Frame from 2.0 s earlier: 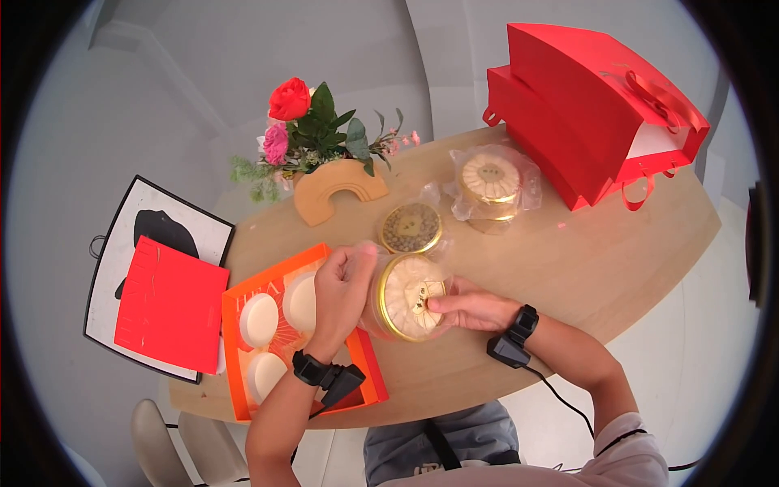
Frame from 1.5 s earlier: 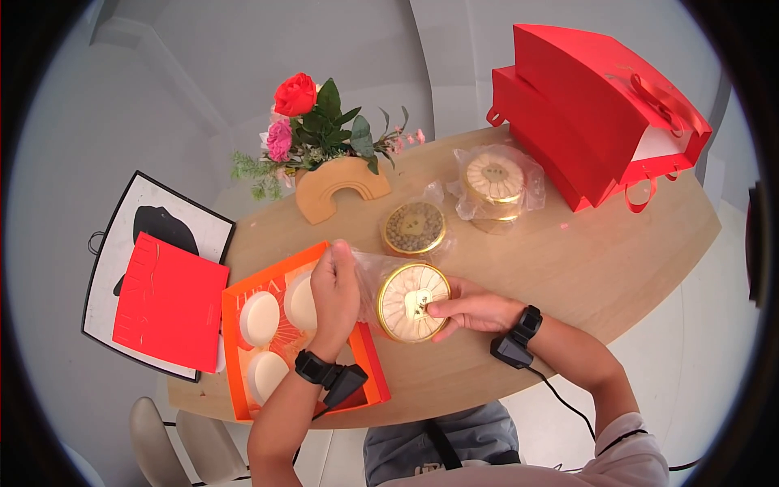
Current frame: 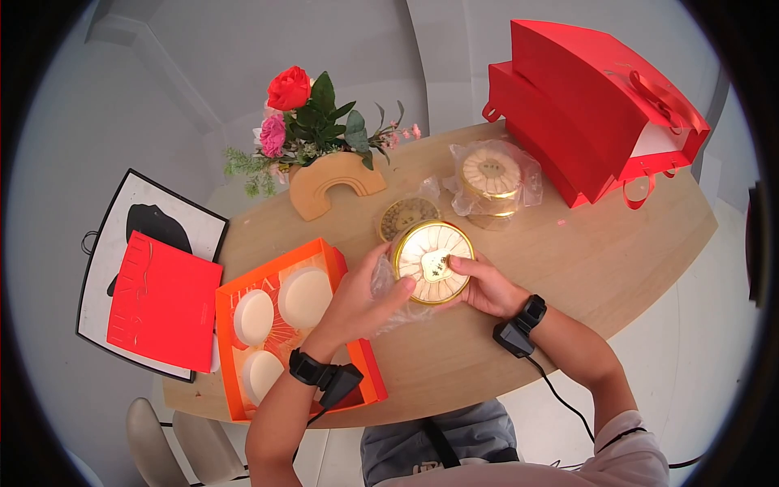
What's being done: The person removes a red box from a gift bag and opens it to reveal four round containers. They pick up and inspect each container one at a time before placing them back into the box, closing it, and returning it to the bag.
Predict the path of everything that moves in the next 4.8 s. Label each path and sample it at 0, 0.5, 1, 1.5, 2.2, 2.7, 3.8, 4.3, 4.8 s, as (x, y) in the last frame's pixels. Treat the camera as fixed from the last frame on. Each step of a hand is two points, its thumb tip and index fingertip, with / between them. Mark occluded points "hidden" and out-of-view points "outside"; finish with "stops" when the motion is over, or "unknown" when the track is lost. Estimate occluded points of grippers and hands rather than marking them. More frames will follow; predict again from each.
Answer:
round gold-rimmed container of pale slices: (433, 263) (432, 253) (432, 251) (430, 253) (426, 253) (419, 256) hidden hidden (419, 262)
left hand: (415, 283)/(390, 245) (382, 263)/(381, 240) (414, 289)/(385, 240) (394, 291)/(387, 237) (422, 297)/(390, 233) (428, 310)/(384, 229) unknown
right hand: (451, 255)/(429, 244) (457, 246)/(434, 232) (463, 240)/(431, 235) (460, 241)/(428, 237) (464, 240)/(428, 234) (467, 238)/(421, 240) unknown

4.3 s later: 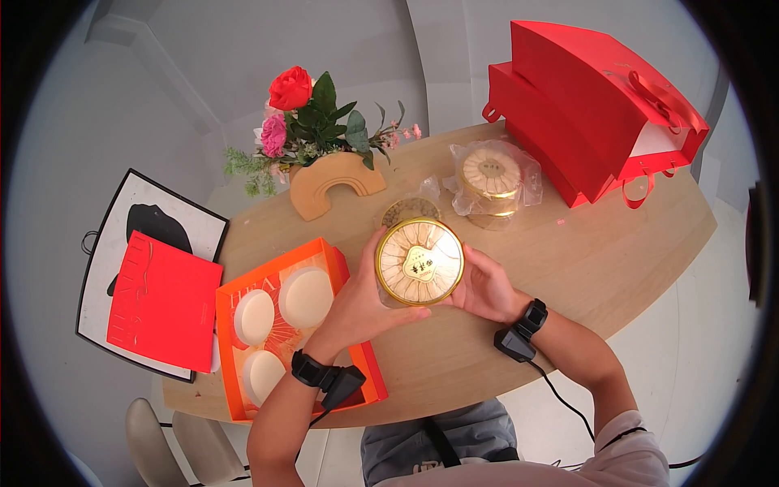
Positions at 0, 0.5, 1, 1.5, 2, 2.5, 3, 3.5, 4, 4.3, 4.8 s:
round gold-rimmed container of pale slices: hidden (419, 261) (417, 266) (415, 265) (416, 267) (419, 271) (423, 275) stops

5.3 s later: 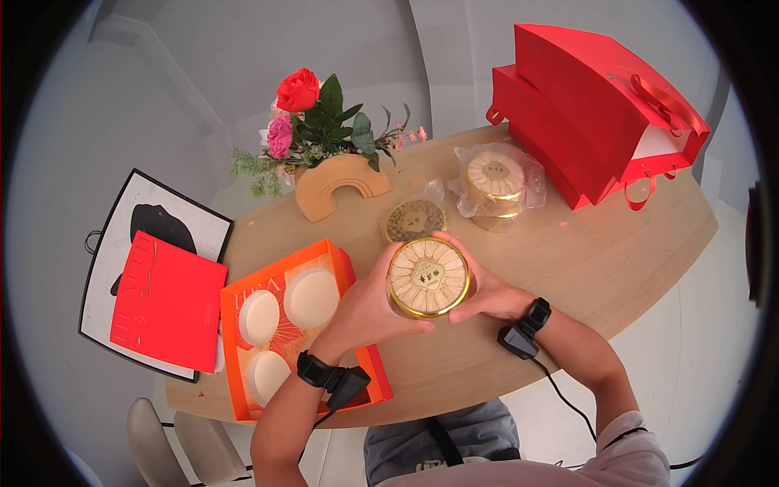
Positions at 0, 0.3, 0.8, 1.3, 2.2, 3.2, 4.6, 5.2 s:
round gold-rimmed container of pale slices: (428, 276) (427, 276) (424, 272) (423, 266) (427, 272) (433, 269) (435, 270) (423, 261)
clear plastic wrapper: (396, 306) (394, 304) (392, 300) (391, 298) (390, 299) (391, 294) (391, 293) (374, 295)
left hand: (432, 327)/(409, 245) (430, 324)/(403, 241) (429, 318)/(392, 237) (432, 319)/(386, 235) (434, 326)/(401, 238) (433, 323)/(399, 235) (435, 320)/(406, 235) (399, 271)/(383, 240)
right hand: (449, 323)/(433, 234) (446, 321)/(434, 232) (447, 314)/(433, 240) (450, 303)/(428, 249) (467, 254)/(433, 251) (472, 246)/(435, 246) unknown

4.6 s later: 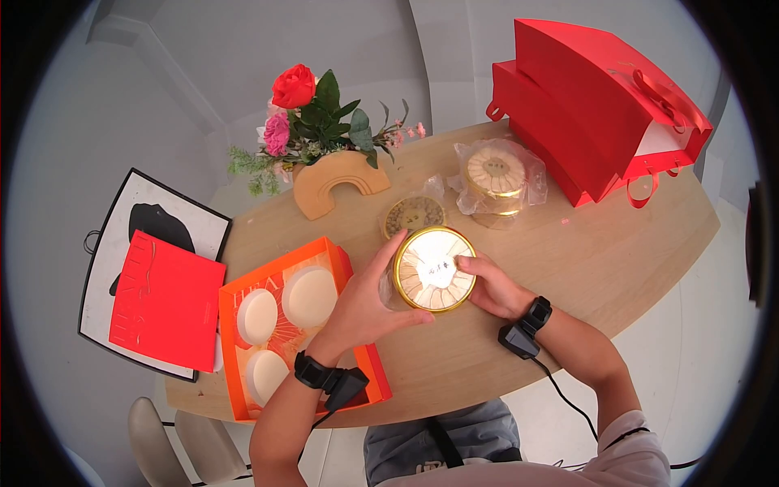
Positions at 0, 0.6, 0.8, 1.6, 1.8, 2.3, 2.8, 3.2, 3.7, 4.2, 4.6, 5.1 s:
round gold-rimmed container of pale slices: (435, 269) (422, 260) (421, 258) (425, 258) (422, 256) (420, 261) (421, 259) stops
clear plastic wrapper: (389, 292) (372, 294) stops
left hand: (434, 320)/(405, 233) (398, 269)/(381, 238) (395, 266)/(381, 238) (392, 272)/(383, 237) (393, 268)/(382, 237) (397, 266)/(385, 241) (397, 264)/(384, 241) (399, 262)/(386, 243) (395, 260)/(386, 243) (400, 264)/(387, 244) stops

